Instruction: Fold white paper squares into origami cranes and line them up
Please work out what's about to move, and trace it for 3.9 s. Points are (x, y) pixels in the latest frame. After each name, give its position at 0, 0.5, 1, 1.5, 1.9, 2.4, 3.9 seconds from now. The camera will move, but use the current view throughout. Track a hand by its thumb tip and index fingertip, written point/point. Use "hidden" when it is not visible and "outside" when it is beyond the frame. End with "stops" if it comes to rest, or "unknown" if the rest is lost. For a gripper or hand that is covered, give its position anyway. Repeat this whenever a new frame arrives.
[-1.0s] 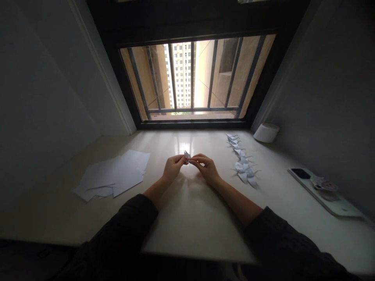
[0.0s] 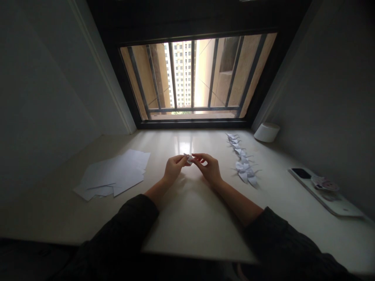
left hand: (189, 156)/(191, 159) (188, 156)/(191, 157) (186, 154)/(190, 154) (195, 163)/(189, 151) (190, 159)/(190, 152) (188, 158)/(190, 154) (189, 157)/(186, 149)

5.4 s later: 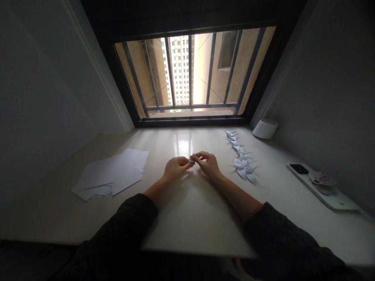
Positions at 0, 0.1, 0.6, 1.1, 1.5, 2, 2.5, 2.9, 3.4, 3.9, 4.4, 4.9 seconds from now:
white origami paper crane: (192, 158) (192, 159) (189, 156) (190, 157) (189, 155) (189, 156) (188, 153) stops

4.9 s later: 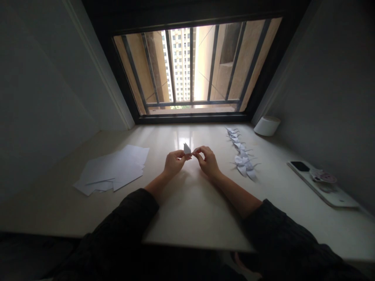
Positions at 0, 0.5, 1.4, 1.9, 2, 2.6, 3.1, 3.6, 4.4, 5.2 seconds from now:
right hand: (195, 153)/(193, 155) (200, 146)/(196, 152) (199, 146)/(197, 153) (197, 148)/(196, 154) (198, 149)/(195, 154) (196, 149)/(194, 153) stops

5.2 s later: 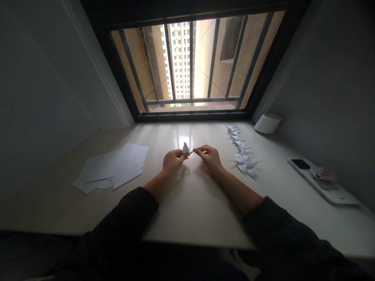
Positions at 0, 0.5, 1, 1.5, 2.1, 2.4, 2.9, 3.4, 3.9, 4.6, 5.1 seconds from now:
left hand: (189, 154)/(188, 157) (189, 155)/(188, 157) (189, 154)/(188, 157) (189, 154)/(189, 157) (191, 154)/(190, 158) (193, 157)/(190, 158) (188, 150)/(188, 150) stops
right hand: (194, 150)/(194, 151) (195, 149)/(195, 152) (195, 149)/(195, 151) (196, 147)/(195, 150) (194, 149)/(194, 152) (191, 153)/(192, 154) (188, 156)/(189, 157) (189, 155)/(189, 155) (190, 154)/(190, 153) (190, 153)/(190, 157) (190, 154)/(191, 157)

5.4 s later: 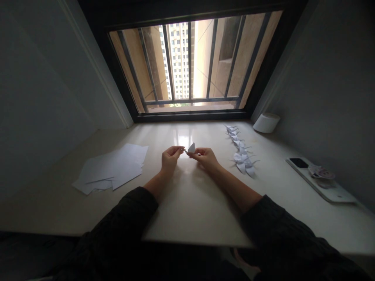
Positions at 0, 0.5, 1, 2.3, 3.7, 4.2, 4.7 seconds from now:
left hand: (183, 148)/(184, 147) (181, 145)/(181, 145) (188, 151)/(188, 151) (193, 156)/(191, 152) (187, 149)/(187, 157) (188, 147)/(190, 157) (185, 146)/(188, 157)
right hand: (189, 154)/(190, 157) (190, 153)/(191, 157) (194, 147)/(190, 152) (193, 150)/(192, 150) (190, 150)/(191, 155) (194, 147)/(192, 155) (194, 146)/(191, 153)

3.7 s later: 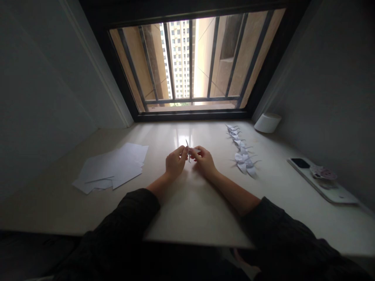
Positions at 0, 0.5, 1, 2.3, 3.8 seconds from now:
white origami paper crane: (189, 152) (191, 152) (190, 151) (191, 148) (196, 154)
left hand: (188, 149)/(188, 156) (189, 147)/(191, 157) (186, 146)/(189, 156) (183, 146)/(189, 150) (195, 156)/(194, 152)
right hand: (190, 149)/(191, 155) (195, 146)/(193, 155) (195, 145)/(192, 153) (198, 147)/(195, 140) (198, 150)/(193, 150)

